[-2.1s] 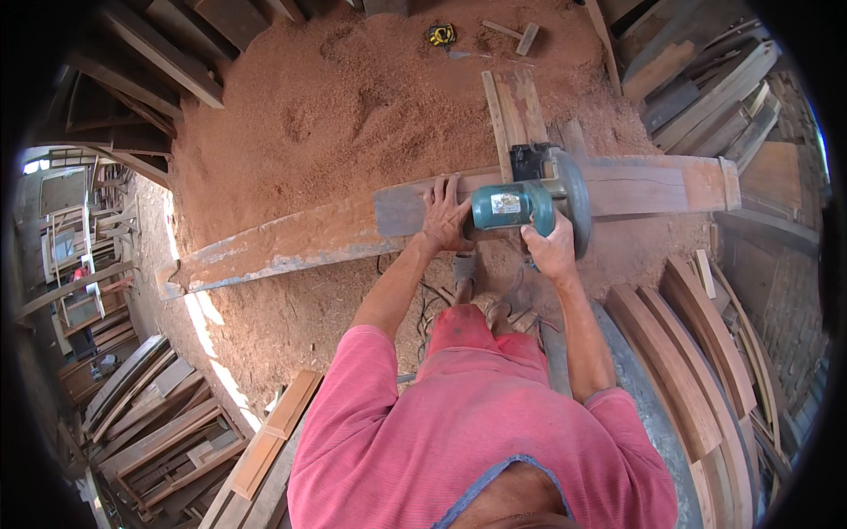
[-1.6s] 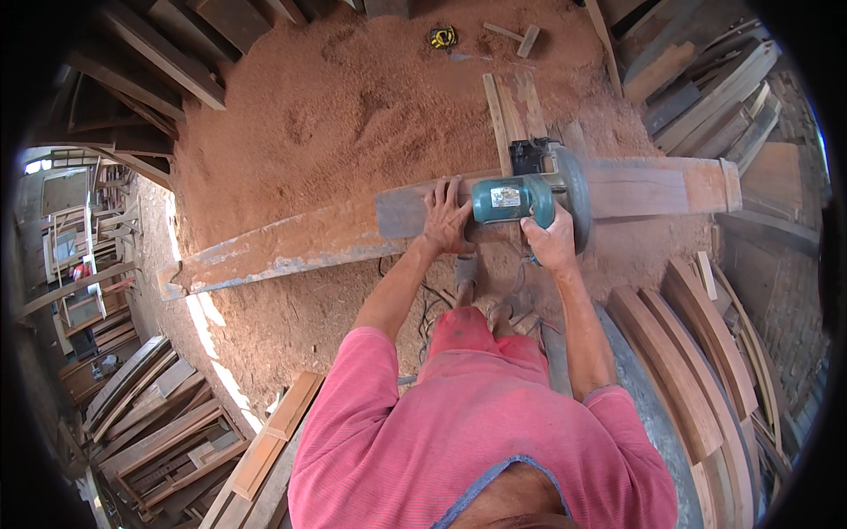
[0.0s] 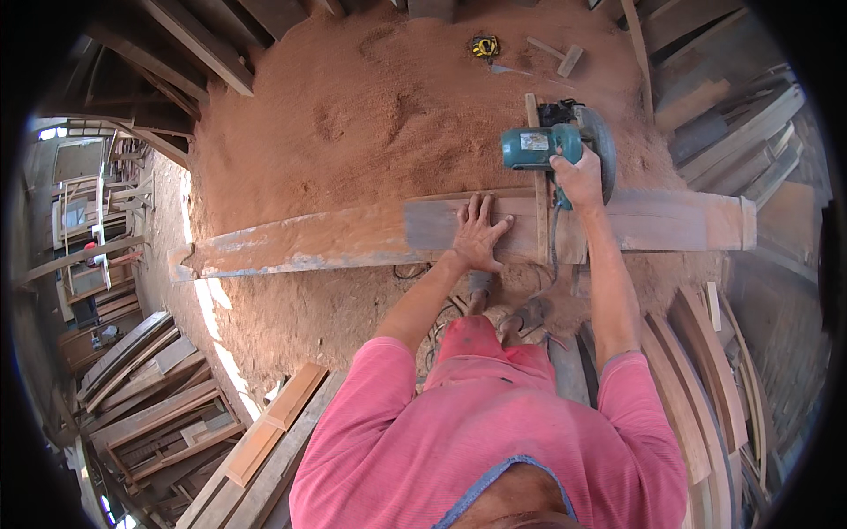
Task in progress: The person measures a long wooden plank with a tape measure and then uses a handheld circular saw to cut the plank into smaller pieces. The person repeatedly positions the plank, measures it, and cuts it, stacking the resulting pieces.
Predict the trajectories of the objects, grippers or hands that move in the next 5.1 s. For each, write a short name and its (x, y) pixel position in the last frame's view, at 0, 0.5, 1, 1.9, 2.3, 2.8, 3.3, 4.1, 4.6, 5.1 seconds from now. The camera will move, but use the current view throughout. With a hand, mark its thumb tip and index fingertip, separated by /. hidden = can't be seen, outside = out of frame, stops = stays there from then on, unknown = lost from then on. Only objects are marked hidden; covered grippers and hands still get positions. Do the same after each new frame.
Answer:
teal circular saw: (562, 145) (608, 156) (669, 372) (646, 306) hidden hidden hidden hidden hidden hidden
wooden T-shaped saw guide: (556, 192) (556, 192) (556, 192) (556, 192) (556, 192) (556, 192) (556, 192) (357, 175) (357, 202) (350, 201)
thick wooden plank with a dark patch: (532, 222) (532, 222) (532, 222) (532, 222) (532, 222) (532, 222) (532, 222) (532, 222) (532, 222) (568, 224)
left hand: (497, 267)/(510, 219) (496, 268)/(509, 220) (493, 256)/(506, 206) (458, 258)/(468, 197) (462, 262)/(477, 205) (463, 279)/(474, 213) (470, 274)/(486, 216) (351, 228)/(361, 232) (359, 248)/(337, 268) (481, 257)/(508, 208)
right hand: (555, 158)/(556, 153) (612, 168)/(612, 158) (657, 371)/(663, 362) (630, 303)/(631, 299) (622, 294)/(625, 293) (611, 293)/(614, 292) (575, 310)/(572, 313) (630, 242)/(635, 243) (637, 247)/(634, 252) (639, 232)/(635, 237)

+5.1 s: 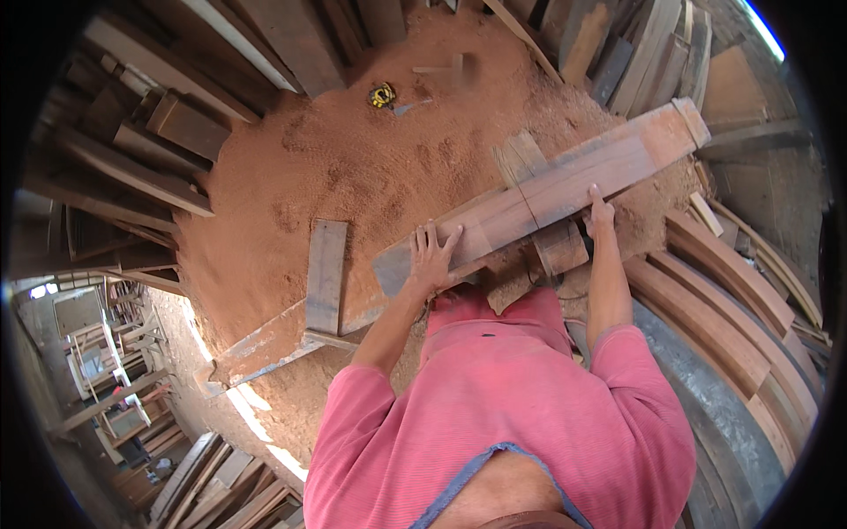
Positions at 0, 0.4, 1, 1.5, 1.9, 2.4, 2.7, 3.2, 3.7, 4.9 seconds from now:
wooden T-shaped saw guide: (326, 280) (326, 280) (326, 280) (326, 280) (326, 280) (326, 280) (326, 280) (326, 280) (329, 272) (671, 165)
thick wooden plank with a dark patch: (519, 214) (527, 221) (520, 211) (538, 211) (548, 200) (544, 195) (540, 194) (560, 186) stops
left hand: (454, 279)/(457, 227) (447, 286)/(461, 233) (455, 268)/(439, 235) (467, 258)/(462, 216) (485, 228)/(475, 196) (477, 261)/(478, 207) (473, 257)/(479, 208) (332, 311)/(324, 330) (356, 321)/(357, 323) (455, 263)/(436, 219)
right hand: (590, 187)/(590, 193) (593, 191)/(593, 201) (590, 171)/(583, 174) (603, 166)/(606, 178) (592, 182)/(598, 193) (589, 177)/(587, 185) (590, 182)/(591, 188) (579, 289)/(588, 297) (572, 253)/(580, 260) (665, 232)/(661, 212)

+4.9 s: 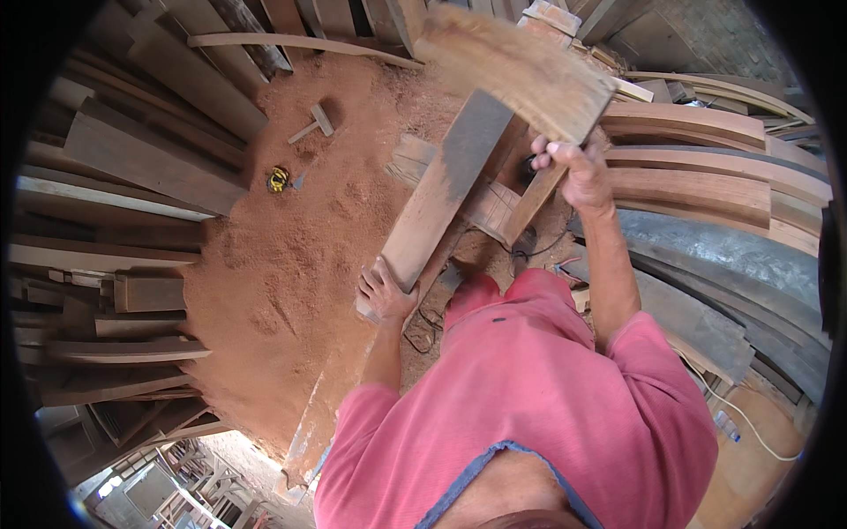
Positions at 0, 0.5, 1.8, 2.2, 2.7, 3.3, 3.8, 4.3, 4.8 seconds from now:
teal circular saw: (541, 166) (541, 166) (541, 166) (541, 166) (541, 166) (541, 166) (548, 180) (557, 198) (580, 233)
wooden T-shaped saw guide: (519, 79) (453, 160) (402, 181) stops
left hand: (416, 283)/(377, 257) (415, 288)/(374, 257) (437, 267)/(436, 238) (434, 267)/(435, 239) (434, 270)/(434, 243) (430, 297)/(429, 280) (440, 301)/(438, 286) (433, 285)/(436, 258) (438, 269)/(440, 241)
right hand: (557, 145)/(543, 129) (502, 215)/(488, 202) (438, 238)/(438, 235) (437, 240)/(436, 239) (551, 216)/(549, 221) (528, 213)/(528, 211) (525, 203)/(522, 197) (557, 216)/(560, 207) (585, 245)/(582, 233)

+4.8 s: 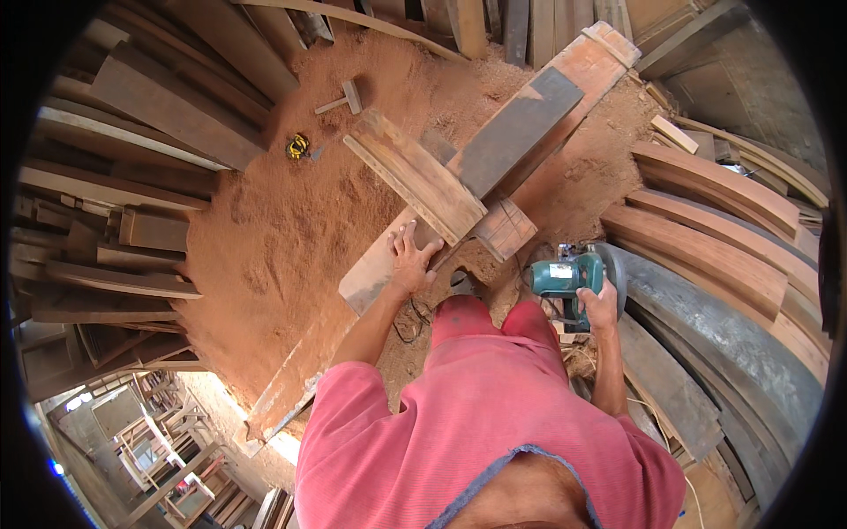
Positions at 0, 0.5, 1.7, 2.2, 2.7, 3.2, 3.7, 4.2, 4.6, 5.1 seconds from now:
teal circular saw: (577, 278) (519, 237) (601, 214) (573, 258) (500, 246) (478, 243) (472, 242) (467, 239) (463, 235) (459, 231)
left hand: (431, 272)/(440, 245) (435, 266)/(445, 240) (428, 276)/(401, 235) (424, 279)/(400, 238) (427, 277)/(404, 238) stops
right hand: (581, 290)/(582, 275) (525, 262)/(524, 248) (625, 242)/(619, 223) (577, 273)/(578, 262) (507, 271)/(505, 256) (488, 270)/(490, 258) (484, 274)/(483, 261) (480, 271)/(478, 257) (475, 268)/(474, 255) (471, 263)/(468, 250)

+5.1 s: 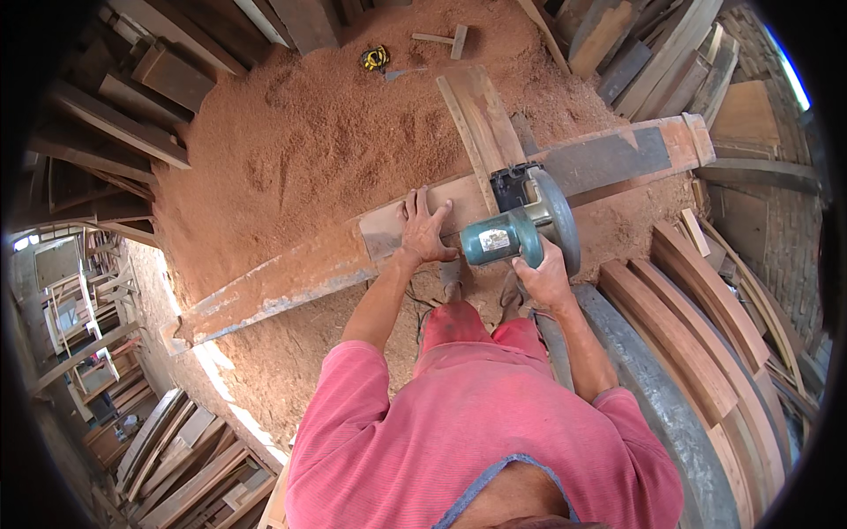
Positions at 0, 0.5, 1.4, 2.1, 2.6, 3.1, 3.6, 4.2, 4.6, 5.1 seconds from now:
teal circular saw: (523, 225) (520, 218) (513, 201) (509, 189) (507, 183) (506, 176) stops
right hand: (519, 260)/(520, 246) (516, 251)/(516, 237) (509, 231)/(510, 220) (506, 219)/(501, 202) (501, 209)/(501, 198) (498, 203)/(496, 187) (495, 199)/(496, 185) (491, 196)/(493, 180) (491, 196)/(496, 181) (491, 189)/(499, 176)

